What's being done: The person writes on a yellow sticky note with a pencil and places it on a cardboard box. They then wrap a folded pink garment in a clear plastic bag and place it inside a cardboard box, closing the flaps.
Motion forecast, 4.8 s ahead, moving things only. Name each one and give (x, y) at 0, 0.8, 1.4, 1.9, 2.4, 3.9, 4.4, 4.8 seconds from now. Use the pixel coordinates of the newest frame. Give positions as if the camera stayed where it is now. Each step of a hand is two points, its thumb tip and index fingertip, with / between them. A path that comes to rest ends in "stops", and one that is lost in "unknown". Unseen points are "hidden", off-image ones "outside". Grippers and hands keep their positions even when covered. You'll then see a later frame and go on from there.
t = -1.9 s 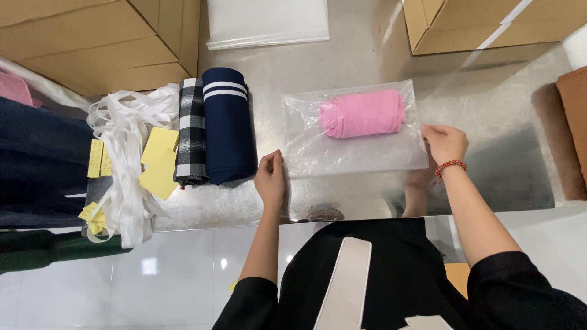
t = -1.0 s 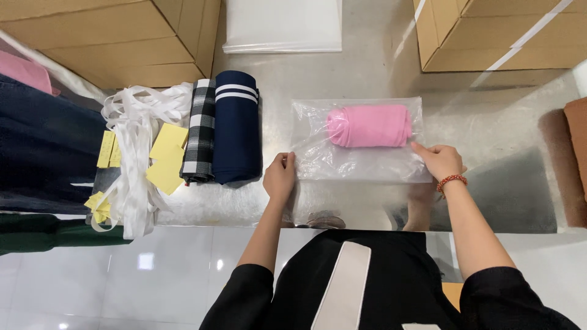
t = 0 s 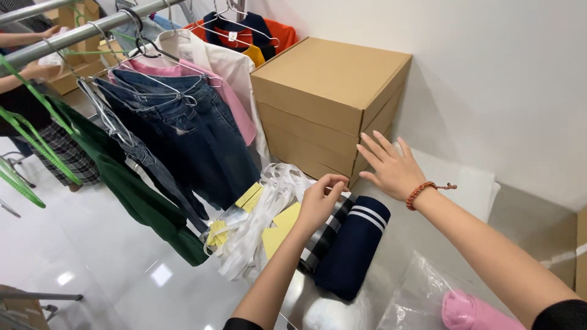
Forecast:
pink garment in clear plastic bag: (463, 310) (463, 310) (463, 310) (463, 310) (463, 310) (463, 310) (463, 310) outside
flat brown cardboard box with hinged lid: (330, 78) (323, 65) (403, 93) (513, 193) (505, 245) (523, 243) (500, 234) (495, 242)
left hand: (342, 184)/(347, 180) (315, 162)/(320, 158) (359, 118)/(334, 140) (460, 210)/(422, 219) (470, 252)/(425, 259) outside/(549, 116) (495, 185)/(497, 179) (428, 287)/(423, 281)
right hand: (359, 174)/(359, 147) (355, 116)/(338, 88) (474, 150)/(483, 131) outside outside/(569, 311) (572, 328)/(549, 320) outside/(585, 326) outside

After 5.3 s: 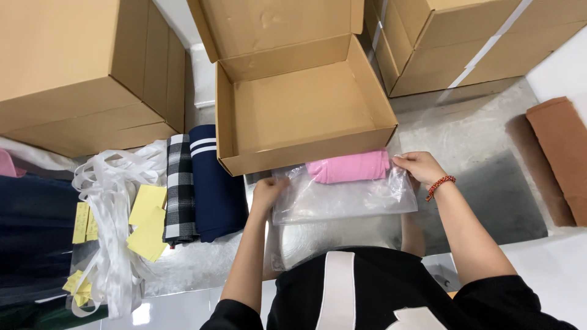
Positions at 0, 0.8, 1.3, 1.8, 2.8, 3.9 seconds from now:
pink garment in clear plastic bag: (347, 181) (484, 192) (383, 98) (298, 103) (300, 120) (300, 120)
flat brown cardboard box with hinged lid: (301, 103) (301, 103) (301, 103) (301, 103) (298, 87) (280, 130)
left hand: (289, 181)/(284, 189) (422, 180)/(410, 186) (298, 117)/(295, 125) (240, 111)/(240, 118) (244, 104)/(239, 96) (118, 131)/(145, 83)
right hand: (391, 159)/(395, 161) (551, 182)/(547, 185) (463, 65)/(461, 62) (352, 72)/(351, 71) (351, 15)/outside (423, 33)/(417, 20)

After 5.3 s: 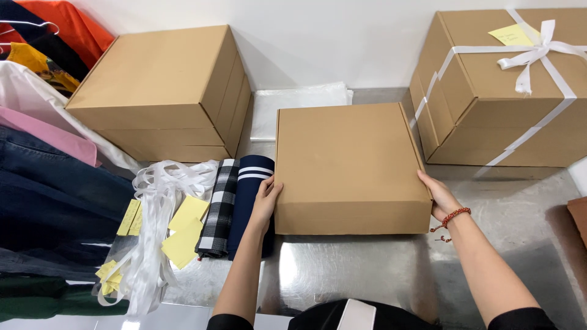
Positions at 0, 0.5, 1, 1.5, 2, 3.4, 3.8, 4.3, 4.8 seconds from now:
flat brown cardboard box with hinged lid: (349, 165) (360, 148) (409, 159) (414, 155) (406, 126) (401, 101) (400, 101) (401, 102) (410, 107)
left hand: (283, 182)/(278, 176) (269, 159)/(267, 144) (265, 130)/(284, 124) (291, 147)/(281, 104) (300, 117)/(286, 95) (298, 111)/(282, 81) (300, 112)/(286, 82) (301, 115)/(288, 79) (297, 116)/(294, 89)
right hand: (416, 169)/(412, 173) (454, 155)/(440, 158) (553, 110)/(496, 112) (571, 134)/(492, 123) (497, 120)/(495, 108) (532, 43)/(520, 24) (530, 35)/(521, 28) (543, 44)/(527, 44) (527, 60)/(492, 80)

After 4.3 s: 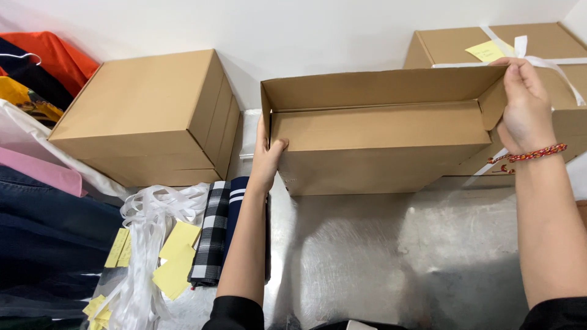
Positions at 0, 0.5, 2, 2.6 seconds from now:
flat brown cardboard box with hinged lid: (374, 139) (375, 148) (358, 217) (353, 214)
left hand: (284, 141)/(269, 105) (279, 144)/(276, 115) (304, 264)/(280, 234) (299, 260)/(279, 237)
right hand: (511, 66)/(497, 66) (497, 82)/(466, 100) (420, 267)/(445, 243) (361, 281)/(362, 247)

